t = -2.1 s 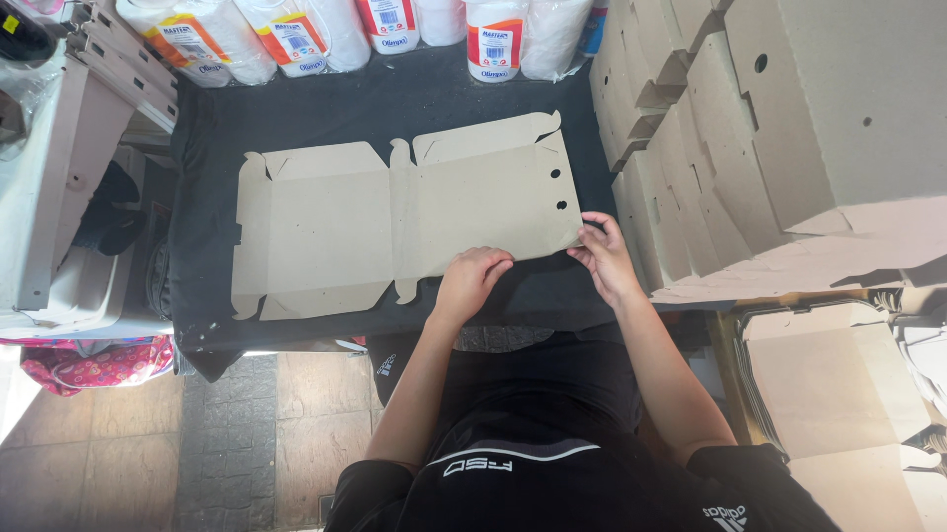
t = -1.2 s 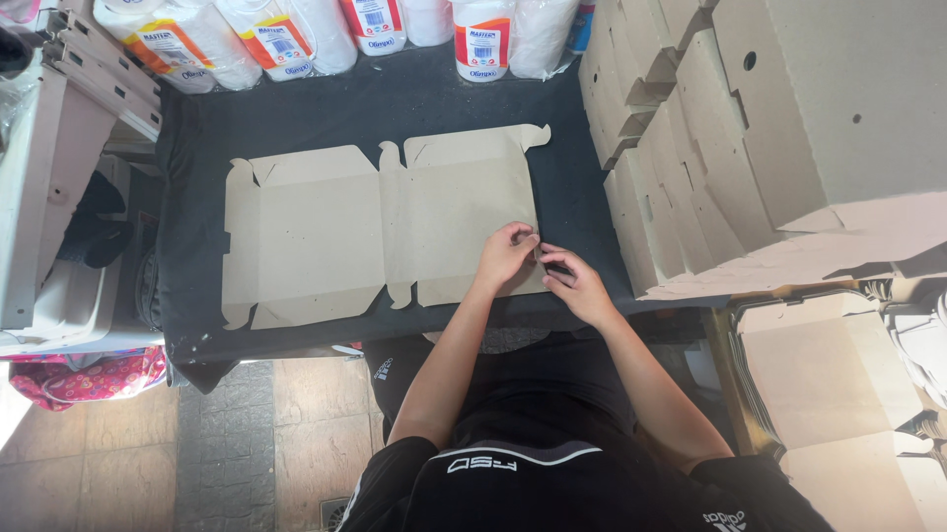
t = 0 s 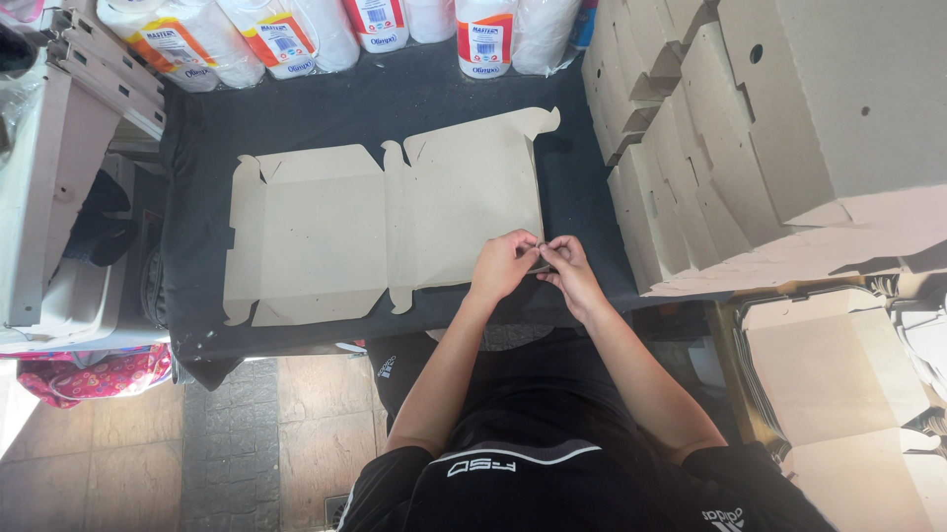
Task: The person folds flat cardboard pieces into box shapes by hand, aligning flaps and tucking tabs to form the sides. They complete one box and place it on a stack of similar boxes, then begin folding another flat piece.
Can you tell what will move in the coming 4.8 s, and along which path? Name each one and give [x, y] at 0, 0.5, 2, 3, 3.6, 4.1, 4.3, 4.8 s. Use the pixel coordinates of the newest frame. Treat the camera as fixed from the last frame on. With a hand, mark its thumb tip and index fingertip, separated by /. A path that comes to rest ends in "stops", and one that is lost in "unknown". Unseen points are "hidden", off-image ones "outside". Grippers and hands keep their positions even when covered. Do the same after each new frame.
brown cardboard box: [394, 222] [396, 231] [385, 250] [393, 245] [411, 236] [419, 226] [430, 231] [438, 219]
left hand: [538, 253]/[539, 243] [558, 277]/[545, 246] [460, 330]/[456, 291] [486, 313]/[483, 286] [455, 317]/[459, 301] [450, 285]/[455, 279] [467, 284]/[473, 277] [456, 320]/[446, 275]
right hand: [542, 246]/[550, 245] [541, 251]/[553, 223] [514, 165]/[512, 158] [528, 183]/[527, 164] [567, 174]/[570, 170] [553, 253]/[547, 231] [527, 286]/[515, 255] [534, 251]/[533, 226]

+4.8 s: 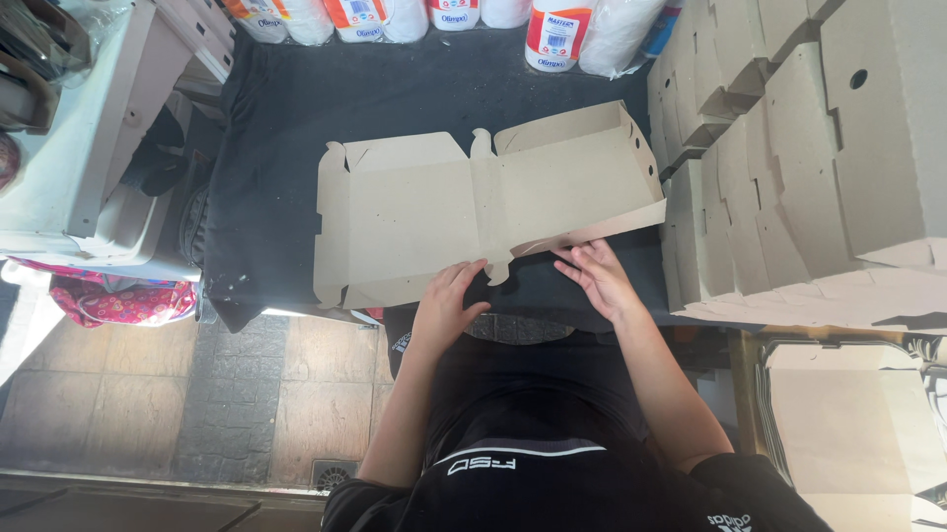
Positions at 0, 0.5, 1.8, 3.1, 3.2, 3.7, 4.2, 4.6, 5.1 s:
brown cardboard box: [485, 204] [486, 209] [474, 208] [463, 195] [460, 189] [462, 197] [480, 219] [486, 223] [490, 223]
left hand: [487, 306]/[485, 260] [506, 320]/[504, 316] [487, 247]/[476, 235] [495, 246]/[465, 235] [476, 243]/[454, 236] [428, 236]/[423, 225] [417, 233]/[410, 211] [422, 233]/[416, 215] [429, 221]/[423, 205]
right hand: [575, 251]/[577, 227] [570, 242]/[563, 245] [558, 249]/[542, 251] [522, 257]/[514, 257] [519, 264]/[498, 266] [578, 315]/[541, 295] [599, 194]/[591, 184] [574, 202]/[569, 184] [558, 225]/[554, 204]

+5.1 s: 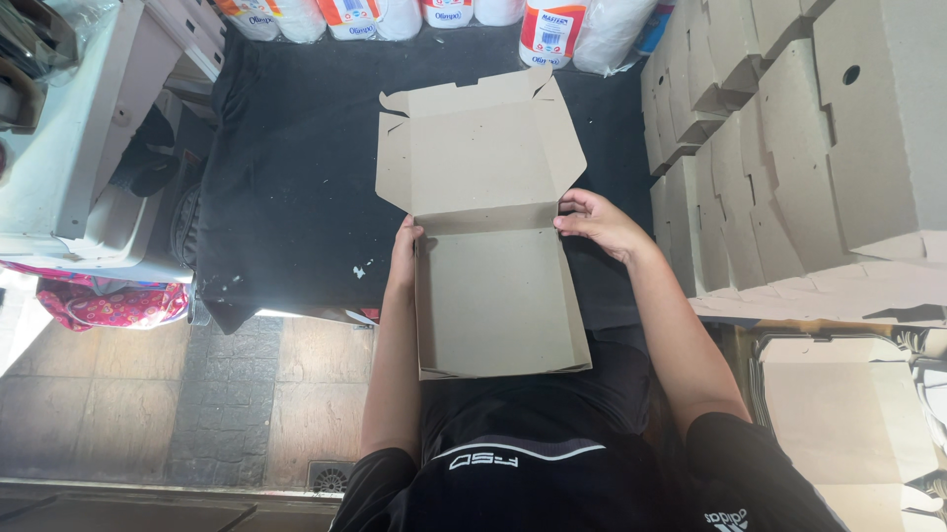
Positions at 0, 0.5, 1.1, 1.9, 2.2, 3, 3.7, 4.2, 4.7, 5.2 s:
brown cardboard box: [485, 222] [492, 213] [493, 216] [491, 205] [496, 202] [508, 214] [499, 217] stops
left hand: [425, 220]/[418, 204] [433, 220]/[433, 212] [436, 222]/[431, 215] [389, 193]/[408, 199] [387, 180]/[405, 193] [428, 178]/[381, 145] [610, 210]/[584, 169] [592, 181]/[585, 149] [580, 186]/[571, 151] [579, 183]/[567, 160]
right hand: [553, 223]/[549, 202] [557, 240]/[558, 214] [556, 228]/[556, 214] [597, 171]/[576, 170] [614, 155]/[589, 154] [660, 128]/[638, 93] [604, 164]/[617, 141] [598, 164]/[608, 145] [578, 169]/[602, 134] [582, 169]/[584, 116]

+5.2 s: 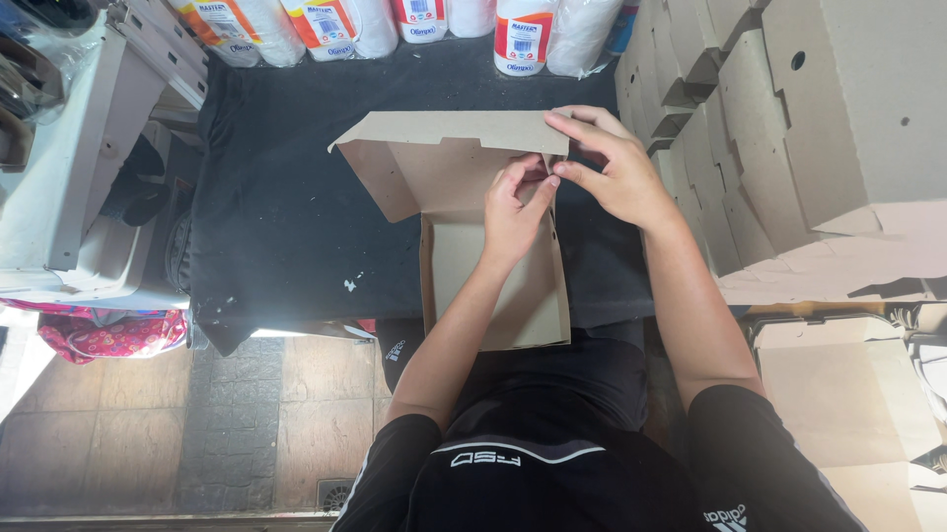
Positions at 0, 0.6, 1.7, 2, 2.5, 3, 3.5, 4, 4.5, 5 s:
brown cardboard box: [473, 216] [474, 216] [478, 225] [478, 226] [490, 230] [493, 233] [498, 237] [494, 234] [494, 227] [488, 207]
left hand: [554, 180]/[542, 159] [559, 184]/[549, 159] [374, 184]/[363, 163] [404, 190]/[396, 171] [444, 194]/[435, 170] [457, 202]/[439, 175] [458, 201]/[427, 162] [440, 214]/[415, 160] [428, 208]/[404, 145] [399, 196]/[395, 146]
right hand: [553, 166]/[550, 115] [550, 167]/[551, 114] [542, 153]/[534, 109] [501, 167]/[510, 108] [429, 170]/[419, 124] [445, 181]/[429, 132] [443, 180]/[428, 125] [521, 162]/[516, 110] [600, 192]/[575, 132] [572, 183]/[553, 119]

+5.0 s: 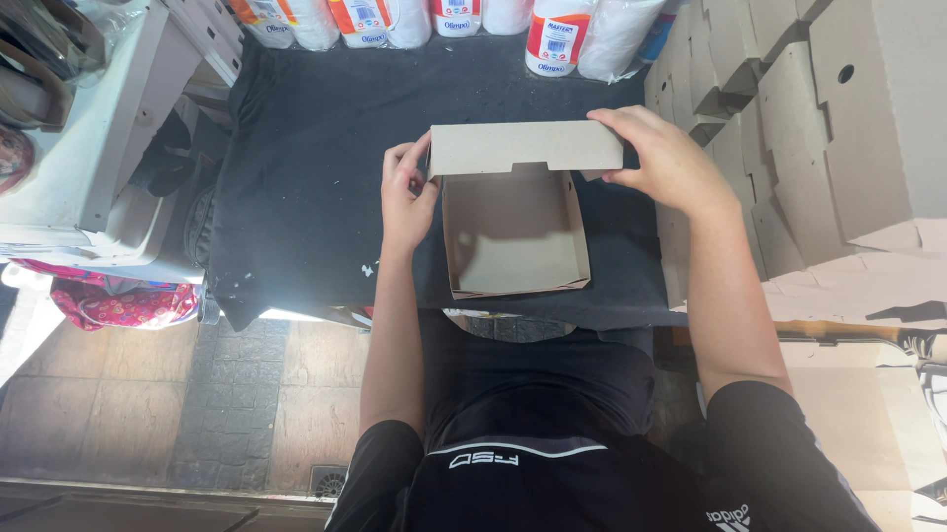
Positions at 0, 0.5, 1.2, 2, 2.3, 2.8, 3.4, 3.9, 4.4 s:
brown cardboard box: [518, 199] [523, 217] [514, 223] [513, 224] [514, 226] [517, 225] [521, 229] [520, 199] [569, 192]
left hand: [429, 183]/[430, 132] [451, 228]/[439, 180] [473, 301]/[451, 241] [468, 283]/[441, 247] [468, 286]/[440, 255] [479, 291]/[446, 257] [464, 277]/[440, 261] [486, 286]/[455, 258] [443, 248]/[430, 192]
right hand: [605, 181]/[592, 115] [598, 232]/[587, 175] [590, 290]/[572, 243] [586, 261]/[592, 243] [578, 269]/[591, 247] [581, 271]/[589, 254] [576, 283]/[593, 245] [546, 311]/[566, 256] [665, 306]/[726, 251]

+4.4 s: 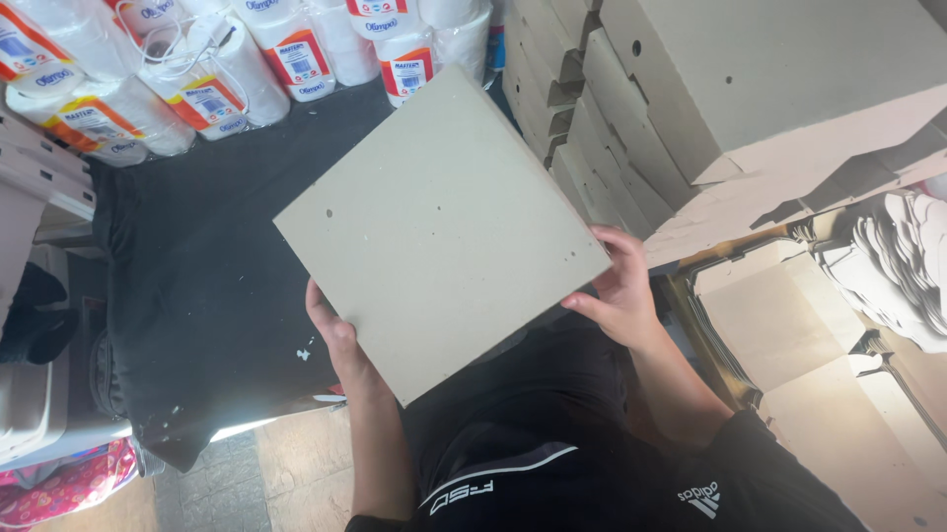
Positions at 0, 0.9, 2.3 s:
brown cardboard box: [441, 229] [833, 90] [841, 31]
left hand: [338, 326]/[315, 271] [671, 211]/[631, 93] [609, 232]/[612, 183]
right hand: [569, 295]/[600, 229] outside [617, 239]/[632, 223]

